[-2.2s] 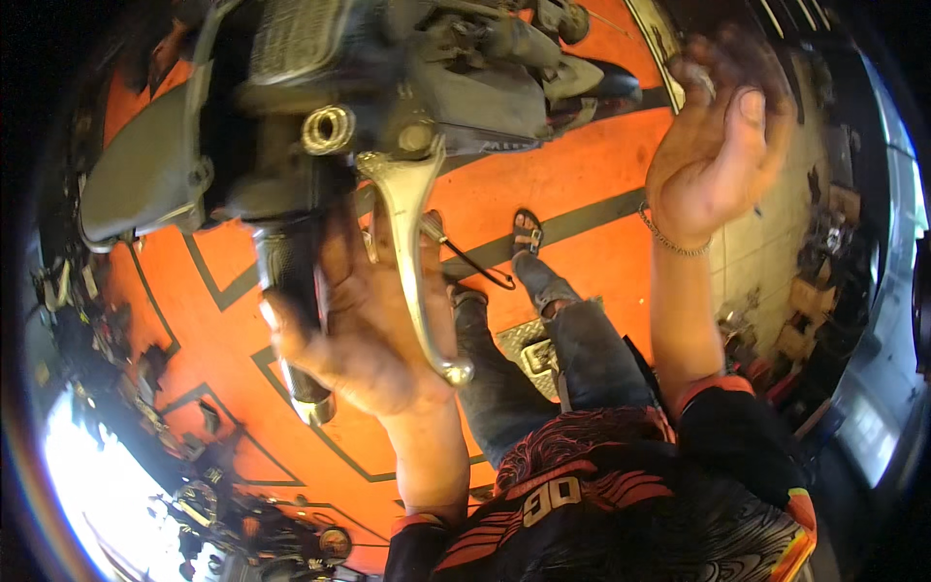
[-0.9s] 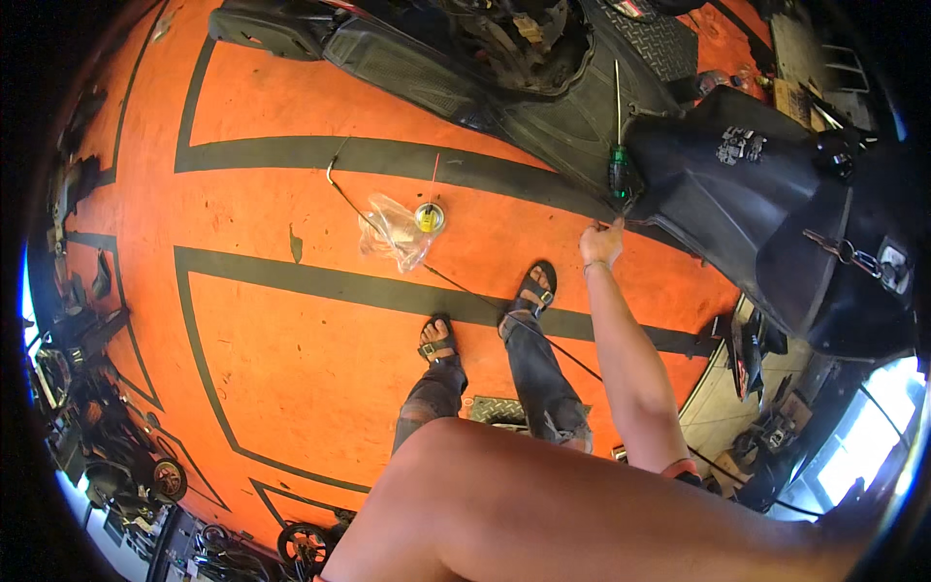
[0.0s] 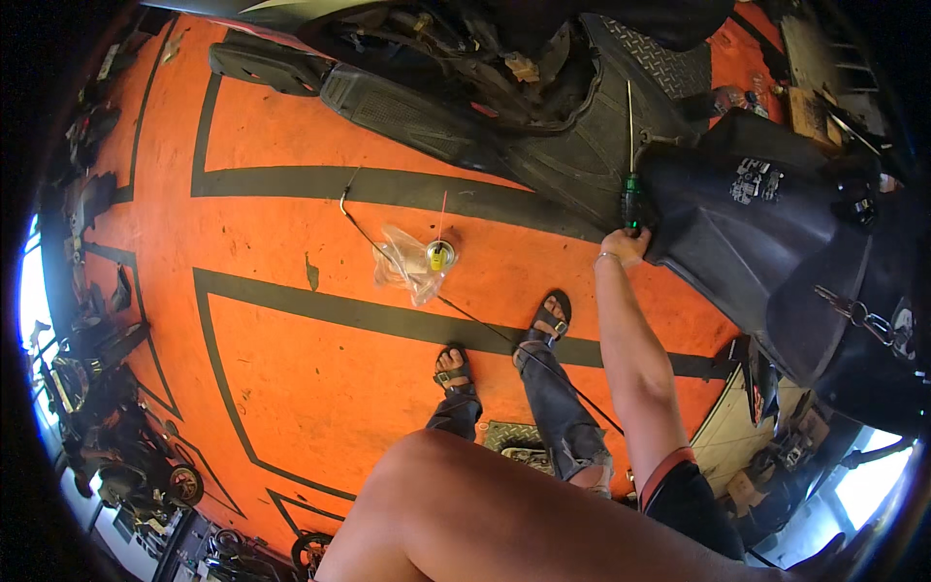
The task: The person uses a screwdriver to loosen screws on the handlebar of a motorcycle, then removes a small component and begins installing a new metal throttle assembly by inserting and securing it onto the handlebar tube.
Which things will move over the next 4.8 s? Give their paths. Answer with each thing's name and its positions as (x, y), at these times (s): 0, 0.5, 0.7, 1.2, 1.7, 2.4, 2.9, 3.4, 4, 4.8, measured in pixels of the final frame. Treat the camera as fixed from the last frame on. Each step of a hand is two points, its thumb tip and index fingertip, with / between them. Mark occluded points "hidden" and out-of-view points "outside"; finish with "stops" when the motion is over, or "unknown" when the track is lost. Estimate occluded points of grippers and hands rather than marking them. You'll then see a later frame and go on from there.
green and black screwdriver: (631, 178) (631, 178) (631, 178) (631, 178) (635, 172) (565, 535) (734, 580) hidden hidden hidden
left hand: (612, 392)/(619, 334) (614, 393)/(614, 331) (621, 394)/(619, 332) (628, 397)/(621, 330) (637, 403)/(623, 326) unknown
right hand: (633, 229)/(643, 225) (624, 230)/(624, 230) (624, 244)/(619, 241) (610, 227)/(609, 222) (618, 190)/(649, 171) (557, 556)/(565, 547) outside/(720, 580) unknown

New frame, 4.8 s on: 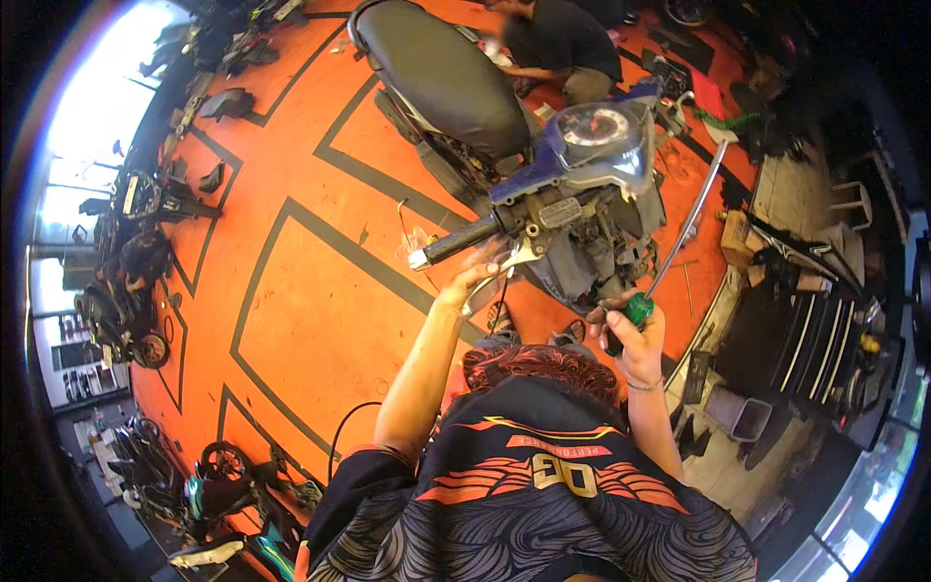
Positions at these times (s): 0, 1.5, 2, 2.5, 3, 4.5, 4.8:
green and black screwdriver: (650, 295) (584, 235) (517, 204) (514, 218) (538, 223) (720, 219) (650, 106)
left hand: (493, 266)/(508, 233) (507, 261)/(527, 236) (513, 267)/(533, 243) (523, 265)/(546, 241) (543, 259)/(553, 235) (510, 268)/(533, 240) (510, 269)/(528, 236)
right hand: (612, 313)/(607, 297) (564, 253)/(567, 246) (535, 220)/(543, 200) (554, 227)/(551, 211) (577, 224)/(570, 210) (699, 217)/(706, 204) (622, 106)/(615, 132)

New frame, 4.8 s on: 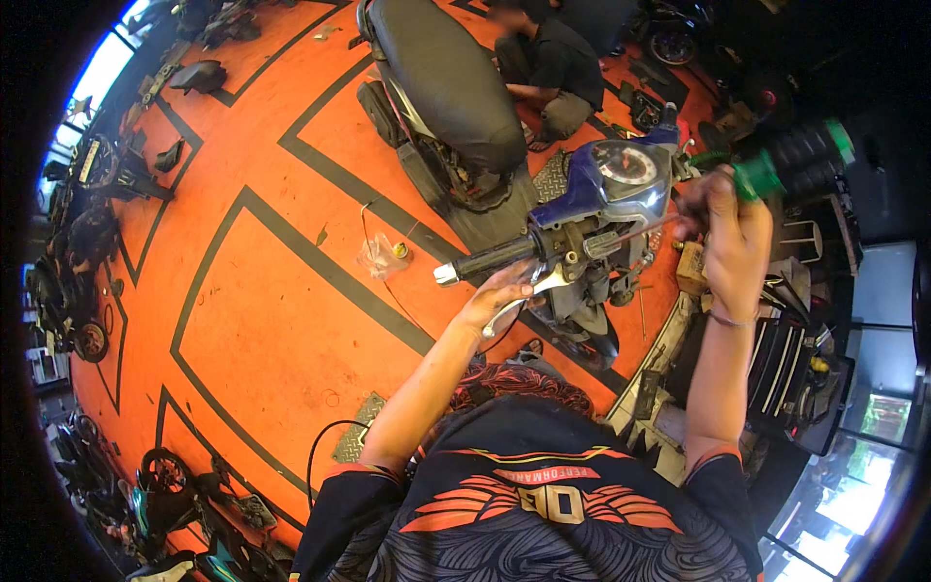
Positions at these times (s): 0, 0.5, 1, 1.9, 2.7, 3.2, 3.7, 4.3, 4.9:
green and black screwdriver: (742, 185) (608, 130) (598, 139) (585, 153) (591, 156) (568, 154) (608, 166) (584, 165) (580, 138)
left hand: (530, 291)/(540, 258) (530, 287)/(542, 261) (529, 286)/(542, 259) (520, 286)/(516, 262) (524, 278)/(521, 252) (522, 269)/(520, 246) (500, 270)/(499, 249) (514, 270)/(514, 249) (523, 272)/(521, 241)
right hand: (714, 175)/(693, 189) (571, 141)/(583, 166) (585, 175)/(571, 166) (578, 180)/(567, 170) (580, 180)/(566, 172) (566, 181)/(562, 176) (601, 196)/(602, 192) (562, 184)/(581, 180) (584, 170)/(577, 157)

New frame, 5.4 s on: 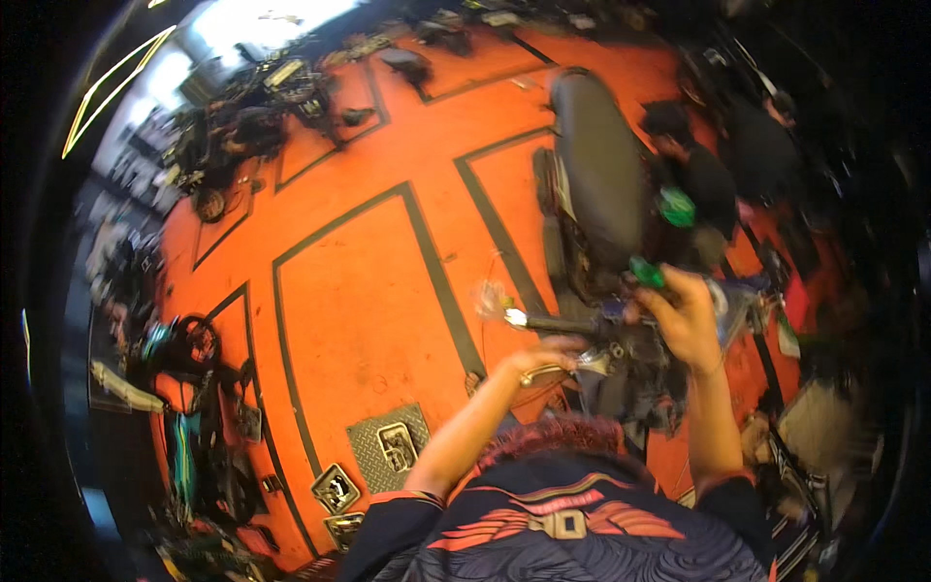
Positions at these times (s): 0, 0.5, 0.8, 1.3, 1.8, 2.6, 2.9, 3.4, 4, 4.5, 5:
green and black screwdriver: (644, 272) (646, 273) (651, 273) (645, 276) (795, 298) (658, 498) (612, 519) (613, 527) (632, 512) (671, 358) (670, 353)
black throttle cable: hidden hidden hidden hidden hidden (562, 419) (563, 423) (586, 418) (605, 426) (599, 432) (608, 423)
left hand: (574, 364)/(587, 347) (574, 364)/(594, 347) (573, 361)/(594, 348) (574, 358)/(594, 346) (573, 372)/(587, 365) (584, 361)/(596, 348) (590, 359)/(597, 347) (602, 365)/(605, 353) (613, 378)/(618, 363) stops
right hand: (640, 293)/(632, 285) (636, 297)/(637, 256) (640, 289)/(642, 257) (641, 287)/(635, 267) (809, 330)/(798, 284) (656, 502)/(660, 496) (609, 522)/(617, 519) (609, 527)/(616, 529) (621, 511)/(638, 506) (658, 370)/(649, 332) (656, 372)/(645, 320)

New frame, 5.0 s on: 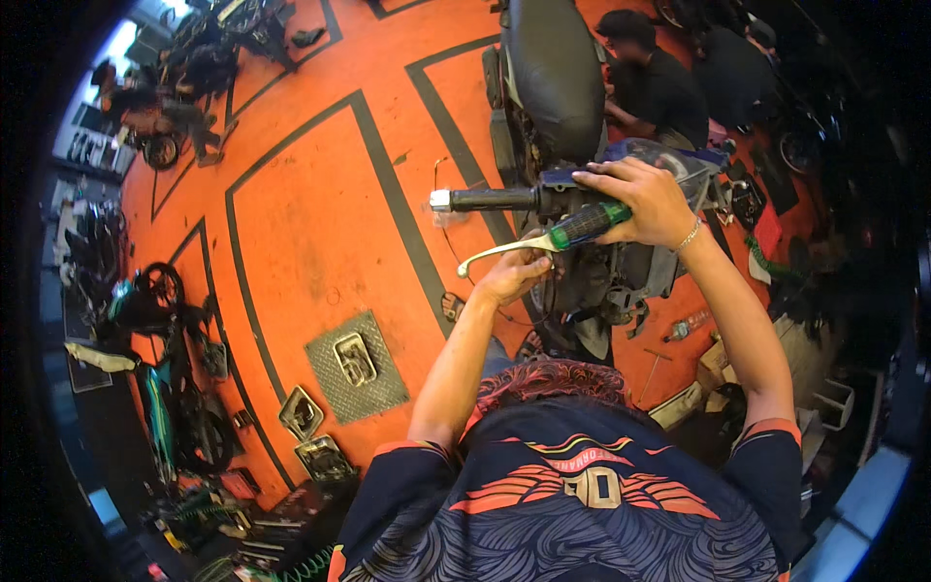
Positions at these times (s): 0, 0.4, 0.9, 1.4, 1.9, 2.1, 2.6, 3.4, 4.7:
green and black screwdriver: (614, 214) (623, 215) (621, 216) (623, 215) (588, 189) (664, 192) (639, 409) (605, 378) (615, 368)
black throttle cable: (550, 303) hidden hidden hidden (573, 283) (541, 303) (528, 295) (551, 315) (603, 266)
left hand: (550, 258)/(556, 239) (566, 254)/(561, 228) (581, 252)/(569, 228) (579, 248)/(571, 225) (559, 219)/(541, 199) (549, 204)/(537, 196) (555, 212)/(543, 204) (580, 284)/(553, 256) (606, 371)/(592, 376)
right hand: (599, 236)/(581, 174) (602, 234)/(581, 172) (599, 241)/(581, 172) (600, 238)/(582, 175) (580, 207)/(562, 159) (635, 200)/(637, 159) (627, 398)/(635, 399) (598, 376)/(600, 370) (611, 369)/(605, 361)

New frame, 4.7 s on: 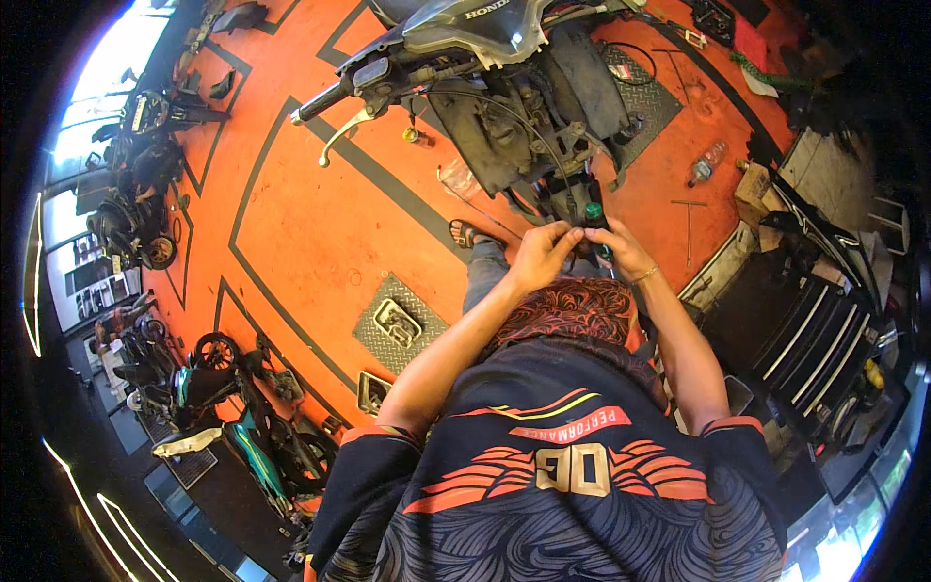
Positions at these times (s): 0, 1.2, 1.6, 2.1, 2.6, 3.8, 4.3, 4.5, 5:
green and black screwdriver: (596, 227) (636, 220) (642, 220) (644, 217) (649, 208) (645, 209) (647, 208) (646, 211) (650, 204)
black throttle cable: (524, 122) (536, 125) (532, 134) (532, 134) (540, 144) (528, 138) (525, 143) (524, 145) (524, 135)
left hand: (579, 234)/(571, 246) (429, 89)/(431, 88) (418, 94)/(421, 91) (423, 92)/(430, 92) (414, 97)/(419, 93) (396, 101)/(400, 95) (392, 107)/(392, 104) stops
right hand: (589, 230)/(582, 224) (615, 215)/(618, 213) (619, 215)/(623, 216) (623, 212)/(628, 212) (628, 202)/(634, 207) (626, 205)/(633, 206) (627, 203)/(633, 198) stops

